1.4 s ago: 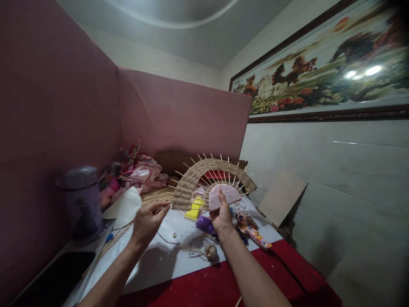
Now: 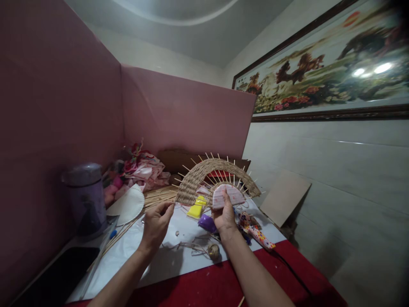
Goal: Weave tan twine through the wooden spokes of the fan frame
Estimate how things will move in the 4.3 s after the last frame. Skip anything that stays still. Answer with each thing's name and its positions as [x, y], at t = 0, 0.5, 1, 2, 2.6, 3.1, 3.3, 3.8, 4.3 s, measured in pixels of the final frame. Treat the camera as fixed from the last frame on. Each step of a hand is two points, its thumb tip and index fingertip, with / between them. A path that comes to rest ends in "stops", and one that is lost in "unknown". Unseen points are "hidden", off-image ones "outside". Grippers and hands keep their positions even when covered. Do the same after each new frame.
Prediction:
woven fan frame with wooden spokes: [217, 179] [213, 180] hidden hidden [205, 187] [204, 189] [202, 191] stops
tan twine strand: [167, 220] [164, 221] [165, 224] [161, 213] [160, 215] [159, 212] [160, 214] [160, 217] [157, 223]
left hand: [175, 205]/[176, 207] [178, 204]/[177, 208] [170, 204]/[172, 206] [171, 203]/[166, 206] [173, 205]/[170, 208] [167, 202]/[165, 206] [170, 204]/[165, 207] [170, 204]/[167, 207] [166, 202]/[165, 199]

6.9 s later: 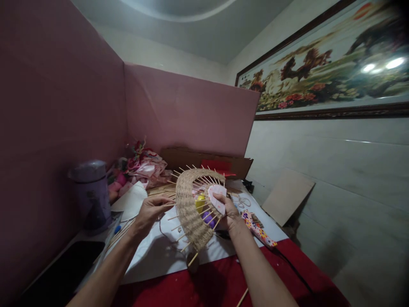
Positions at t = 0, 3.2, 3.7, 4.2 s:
tan twine strand: [160, 220] [151, 220] [153, 205] [156, 203]
ball of tan twine: [192, 263] [167, 276] [138, 276] [136, 254]
left hand: [175, 204]/[175, 204] [166, 200]/[165, 199] [159, 195]/[159, 196] [164, 196]/[163, 197]

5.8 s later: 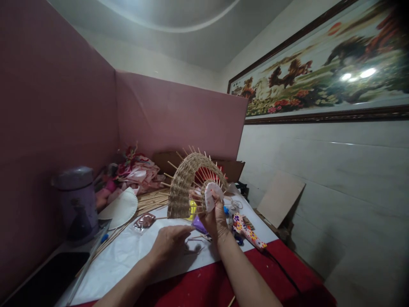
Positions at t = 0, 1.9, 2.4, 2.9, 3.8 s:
woven fan frame with wooden spokes: [196, 181] [196, 205] [169, 216] [163, 215] [157, 213]
tan twine strand: [192, 238] hidden hidden [197, 201] [195, 201]
left hand: [187, 234]/[196, 230] [172, 202]/[177, 203] [147, 208]/[151, 204] [141, 207]/[145, 200] [136, 205]/[138, 201]

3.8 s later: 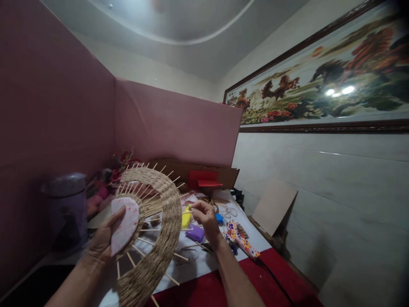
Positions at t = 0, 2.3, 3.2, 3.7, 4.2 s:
woven fan frame with wooden spokes: [151, 222] [146, 215] [141, 207] stops
tan twine strand: [190, 209] [183, 221] [187, 220] [180, 225] [180, 232]
left hand: [129, 213]/[132, 208] [124, 210]/[127, 204] [118, 210]/[124, 204] stops
right hand: [191, 210]/[192, 212] [182, 220]/[178, 222] [188, 214]/[180, 223] [176, 225]/[184, 239] [180, 237]/[181, 249]

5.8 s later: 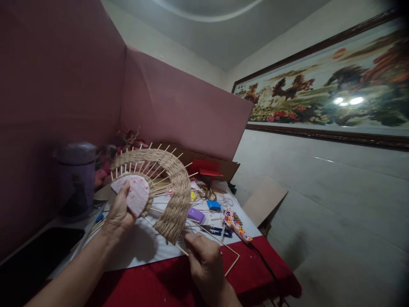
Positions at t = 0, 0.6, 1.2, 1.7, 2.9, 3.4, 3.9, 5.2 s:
woven fan frame with wooden spokes: [155, 183] [154, 180] [156, 181] [156, 182] [164, 190] [164, 192] [164, 192] [164, 196]
tan twine strand: [184, 235] [180, 246] [188, 235] [189, 233] [201, 221] [203, 219] [201, 220] [207, 219]
left hand: [130, 184]/[137, 179] [130, 183]/[135, 179] [135, 183]/[141, 179] [135, 184]/[138, 178] [143, 186]/[147, 180] [143, 186]/[148, 182] [146, 187]/[150, 184] [145, 189]/[151, 187]
right hand: [190, 244]/[179, 240] [185, 258]/[177, 250] [191, 238]/[186, 238] [192, 237]/[187, 238] [201, 223]/[200, 224] [204, 217]/[203, 222] [203, 219]/[204, 224] [211, 222]/[209, 220]

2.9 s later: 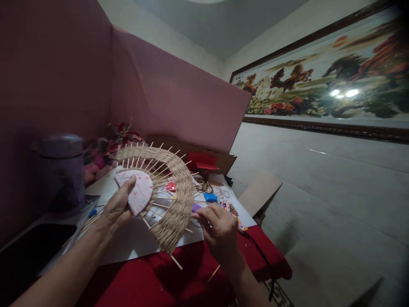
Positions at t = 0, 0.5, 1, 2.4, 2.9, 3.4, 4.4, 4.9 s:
tan twine strand: [197, 214] [199, 212] [197, 212] [203, 212] [203, 211] [200, 207] [193, 212] [199, 202]
left hand: [136, 180]/[140, 174] [137, 180]/[141, 176] [139, 181]/[144, 177] [139, 183]/[145, 181] [139, 183]/[144, 181] unknown
right hand: [197, 215]/[196, 216] [200, 210]/[199, 215] [199, 212]/[200, 217] [207, 214]/[205, 212] [206, 213]/[204, 211] [202, 210]/[198, 207] [193, 212]/[194, 219] [199, 202]/[197, 206]

